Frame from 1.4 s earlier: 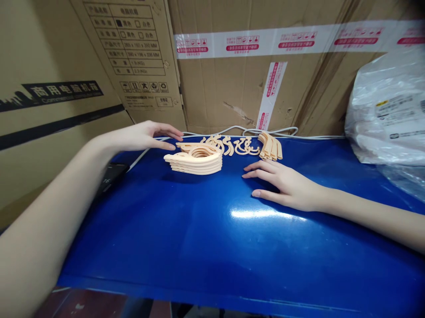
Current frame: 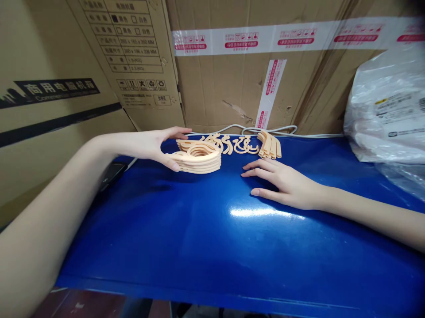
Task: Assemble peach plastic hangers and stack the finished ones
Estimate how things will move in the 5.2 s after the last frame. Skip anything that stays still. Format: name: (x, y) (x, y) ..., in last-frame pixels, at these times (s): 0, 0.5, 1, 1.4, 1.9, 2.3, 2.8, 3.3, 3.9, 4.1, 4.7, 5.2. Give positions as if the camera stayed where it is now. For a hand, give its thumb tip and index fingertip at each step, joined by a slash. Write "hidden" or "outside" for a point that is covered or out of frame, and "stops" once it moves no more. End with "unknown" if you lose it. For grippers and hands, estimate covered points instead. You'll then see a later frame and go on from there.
left hand: (182, 167)/(191, 131) (182, 165)/(189, 128) (183, 165)/(190, 129) (184, 164)/(189, 129) (185, 165)/(190, 130) (184, 165)/(189, 130) (182, 165)/(189, 130) (182, 168)/(189, 132) (186, 169)/(192, 133) (187, 168)/(191, 133) (189, 165)/(189, 123) (211, 167)/(227, 135)
right hand: (253, 194)/(242, 179) (253, 194)/(242, 179) (253, 193)/(242, 179) (253, 194)/(242, 179) (253, 194)/(242, 179) (245, 192)/(237, 162) (227, 195)/(220, 160) (228, 196)/(215, 168) (227, 196)/(215, 170) stops

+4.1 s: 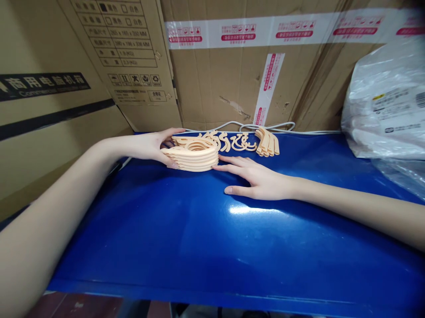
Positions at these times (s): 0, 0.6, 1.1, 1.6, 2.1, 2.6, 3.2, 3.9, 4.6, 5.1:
left hand: (183, 166)/(187, 130) (185, 163)/(184, 119) (208, 165)/(225, 132) (211, 167)/(229, 134) (209, 166)/(227, 134) (209, 168)/(226, 135) (201, 160)/(218, 133) (201, 161)/(219, 135) (192, 134)/(199, 126) (182, 147)/(187, 142)

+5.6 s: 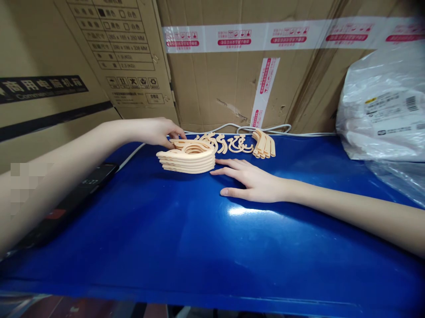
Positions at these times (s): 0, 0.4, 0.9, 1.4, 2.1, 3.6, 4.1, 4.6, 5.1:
curved peach hanger arm: hidden hidden hidden hidden hidden hidden hidden (274, 143) (277, 134)
curved peach hanger arm: hidden hidden hidden hidden hidden hidden hidden (272, 141) (279, 134)
left hand: (180, 149)/(185, 143) (175, 148)/(182, 143) (180, 145)/(171, 143) (175, 146)/(172, 145) (244, 186)/(251, 167) (243, 197)/(243, 175) stops

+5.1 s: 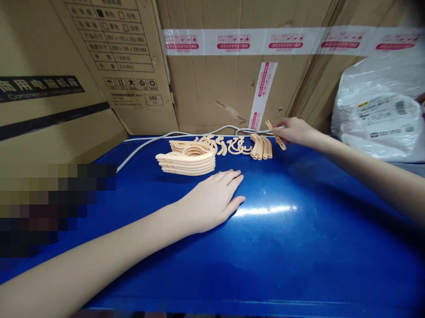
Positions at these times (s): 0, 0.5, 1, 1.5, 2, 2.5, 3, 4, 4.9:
curved peach hanger arm: (276, 136) (257, 194) (255, 194) (254, 197) stops
curved peach hanger arm: (278, 136) (258, 189) (256, 190) (254, 193) stops
peach plastic hanger hook: (244, 151) (244, 151) (244, 151) (244, 151) (244, 151) (244, 151) (241, 149) (259, 179) (259, 180)
left hand: (244, 199)/(243, 178) (250, 196)/(246, 182) (235, 197)/(229, 196) (242, 197)/(236, 196) (242, 196)/(236, 194) (240, 196)/(236, 194) (241, 197)/(236, 194) (243, 198)/(239, 195) (244, 198)/(240, 195)
right hand: (271, 131)/(272, 134) (268, 197)/(256, 195) (266, 200)/(256, 193) (262, 204)/(253, 194) (263, 194)/(253, 194) (247, 157)/(244, 160) (236, 150)/(236, 151) (267, 189)/(271, 191) (269, 181)/(270, 185)

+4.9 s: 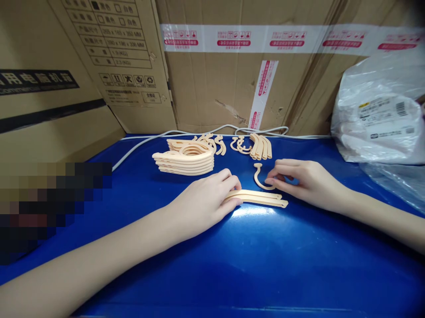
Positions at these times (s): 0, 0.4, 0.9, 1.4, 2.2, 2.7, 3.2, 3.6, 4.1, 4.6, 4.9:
small curved peach connector: (222, 147) (222, 147) (223, 150) (226, 161) (232, 167) (232, 167) (235, 166) stops
small curved peach connector: (218, 148) (218, 148) (221, 146) (224, 162) (229, 165) (229, 169) (231, 170) (232, 168) (231, 167) stops
left hand: (243, 200)/(239, 196) (242, 199)/(238, 197) (242, 201)/(237, 199) (238, 187)/(229, 183) (244, 193)/(234, 188) (243, 194)/(230, 184) (246, 198)/(232, 183) (246, 197)/(234, 180) (245, 201)/(227, 189) (243, 202)/(235, 197) (233, 205)/(233, 204)
right hand: (269, 182)/(269, 186) (236, 149)/(228, 148) (227, 150)/(225, 151) (234, 176)/(233, 175) (239, 159)/(229, 152) (239, 157)/(227, 158) (243, 163)/(235, 164) (245, 160)/(237, 163) (265, 170)/(256, 171) stops

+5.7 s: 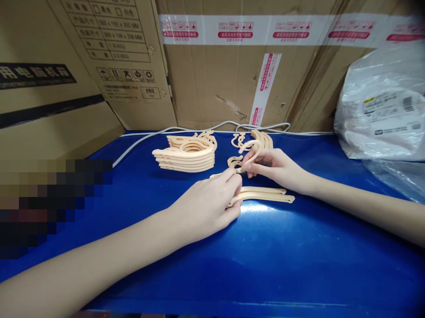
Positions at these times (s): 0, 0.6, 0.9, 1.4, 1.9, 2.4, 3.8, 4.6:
curved peach hanger arm: (260, 196) (264, 200) (266, 200) (291, 185) (215, 186) (204, 183) (213, 177) (215, 178)
left hand: (237, 200)/(236, 200) (242, 200)/(237, 199) (242, 200)/(236, 198) (250, 170)/(242, 173) (241, 147)/(234, 175) (243, 200)/(227, 187) (236, 179)/(228, 189) (240, 186)/(240, 183)
right hand: (245, 168)/(245, 172) (242, 169)/(244, 171) (242, 168)/(243, 171) (246, 170)/(245, 173) (243, 168)/(243, 171) (243, 167)/(244, 172) (250, 161)/(250, 152) (250, 168)/(248, 160)

